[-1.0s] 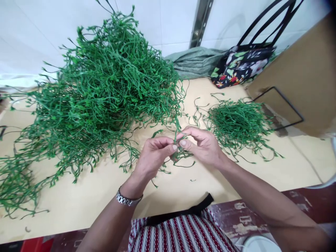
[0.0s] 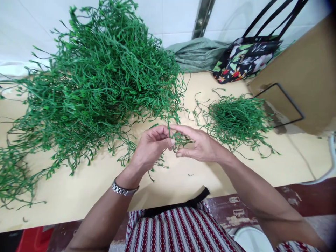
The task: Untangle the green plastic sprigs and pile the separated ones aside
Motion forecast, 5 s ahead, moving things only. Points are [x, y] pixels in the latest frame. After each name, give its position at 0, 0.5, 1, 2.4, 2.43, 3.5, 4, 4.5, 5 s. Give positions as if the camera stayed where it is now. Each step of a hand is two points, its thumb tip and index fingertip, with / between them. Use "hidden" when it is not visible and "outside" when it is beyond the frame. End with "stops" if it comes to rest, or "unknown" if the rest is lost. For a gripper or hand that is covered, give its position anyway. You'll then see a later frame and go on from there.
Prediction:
branched green plastic sprig: [173, 141] [170, 140] [169, 135] [165, 131] [163, 131] [154, 148] [156, 145] [164, 146] [167, 146]
left hand: [181, 142]/[173, 143] [175, 140]/[168, 139] [172, 137]/[169, 137] [171, 131]/[168, 136] [169, 130]/[166, 135] [149, 130]/[152, 131] [162, 142]/[163, 143] [165, 146]/[167, 149] [165, 144]/[163, 150]
right hand: [175, 157]/[167, 128] [177, 148]/[177, 149] [180, 133]/[177, 132] [236, 114]/[249, 99] [238, 115]/[253, 99] [168, 135]/[164, 139] [161, 145]/[163, 121] [170, 147]/[167, 146] [169, 144]/[168, 143]

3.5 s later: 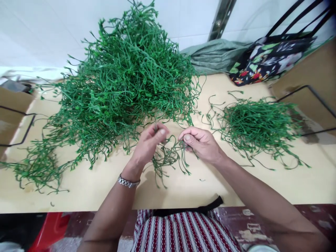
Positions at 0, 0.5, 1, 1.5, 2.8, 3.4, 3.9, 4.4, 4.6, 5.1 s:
branched green plastic sprig: [168, 148] [170, 146] [177, 148] [179, 147] [171, 155] [179, 149] [184, 150] [181, 150] [180, 159] [171, 175]
left hand: [164, 131]/[166, 132] [176, 143]/[177, 144] [178, 148]/[181, 150] [178, 145]/[175, 151] [180, 143]/[177, 151] [182, 146]/[181, 157] [187, 150]/[186, 156] [190, 151]/[181, 160] [189, 159]/[176, 167] [177, 168]/[167, 175]
right hand: [182, 137]/[178, 140] [176, 147]/[177, 123] [183, 148]/[180, 147] [182, 146]/[181, 145] [242, 120]/[252, 99] [191, 144]/[192, 151] [189, 149]/[192, 151] [192, 150]/[190, 151] [205, 157]/[202, 162] [259, 140]/[256, 146]

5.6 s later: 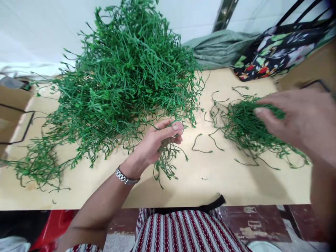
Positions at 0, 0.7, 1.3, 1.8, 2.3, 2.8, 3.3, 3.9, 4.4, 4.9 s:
branched green plastic sprig: [167, 146] [183, 136] [183, 140] [182, 139] [181, 140] [187, 142] [187, 145] [187, 143] [188, 139] [183, 138]
left hand: [181, 128]/[181, 131] [190, 120]/[186, 126] [192, 126]/[191, 133] [188, 138]/[181, 144] [183, 136]/[180, 141] [187, 141]/[185, 147] [187, 138]/[184, 146] [194, 140]/[190, 146] [191, 136]/[190, 140] [191, 138]/[188, 141]
right hand: [255, 116]/[253, 110] [186, 147]/[187, 151] [183, 155]/[183, 149] [186, 149]/[197, 153] [197, 149]/[199, 139] [193, 142]/[191, 145] [210, 127]/[208, 134] [184, 155]/[183, 153] [193, 154]/[190, 156] [187, 154]/[186, 157]

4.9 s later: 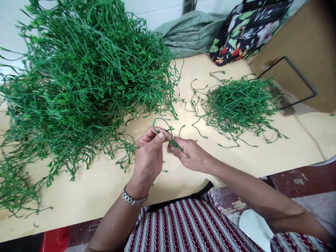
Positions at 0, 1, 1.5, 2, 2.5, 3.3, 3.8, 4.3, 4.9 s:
long branched green plastic sprig: hidden [150, 156] [150, 156] [163, 143] [196, 149] [190, 152] [184, 134] [181, 134] [164, 153]

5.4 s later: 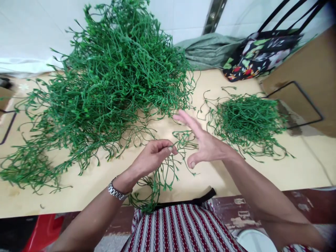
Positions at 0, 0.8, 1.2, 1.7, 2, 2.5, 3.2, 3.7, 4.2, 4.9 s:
long branched green plastic sprig: [165, 165] [162, 165] [159, 170] [161, 166] [163, 154] [175, 155] [160, 157] [167, 159] [169, 150] [171, 154]
left hand: [175, 148]/[176, 155] [180, 149]/[178, 152] [177, 150]/[176, 154] [182, 149]/[180, 151] [183, 138]/[179, 142] [193, 130]/[185, 141] [170, 122]/[170, 130] [186, 141]/[186, 142] [182, 142]/[181, 134] [186, 135]/[181, 136]
right hand: [187, 169]/[182, 110] [176, 152]/[172, 143] [179, 152]/[180, 153] [178, 149]/[178, 146] [179, 135]/[179, 132] [187, 114]/[186, 113] [244, 108]/[259, 96] [202, 129]/[191, 126] [203, 132]/[196, 135] [182, 142]/[176, 131]

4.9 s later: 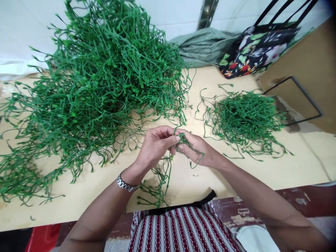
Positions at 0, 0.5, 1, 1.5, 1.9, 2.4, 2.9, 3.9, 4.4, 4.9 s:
long branched green plastic sprig: [167, 158] [164, 159] [177, 156] [174, 154] [167, 157] [169, 151] [158, 129] [165, 144] [170, 146] [158, 152]
small bunch of green plastic strands: [187, 143] [182, 139] [187, 128] [200, 103] hidden hidden hidden hidden hidden hidden
left hand: [182, 138]/[177, 140] [181, 139]/[171, 137] [185, 132]/[177, 132] [177, 131]/[171, 130] [175, 130]/[169, 129] [173, 122]/[165, 122] [155, 107]/[146, 107] [169, 106]/[169, 109] [172, 161]/[170, 154] [159, 153]/[160, 159]
right hand: [178, 146]/[172, 134] [182, 138]/[184, 143] [183, 122]/[186, 126] [199, 99]/[203, 102] [228, 115]/[234, 92] [172, 137]/[167, 138] [241, 120]/[234, 127] [170, 158]/[168, 159] [172, 152]/[177, 156] [164, 173]/[161, 169]

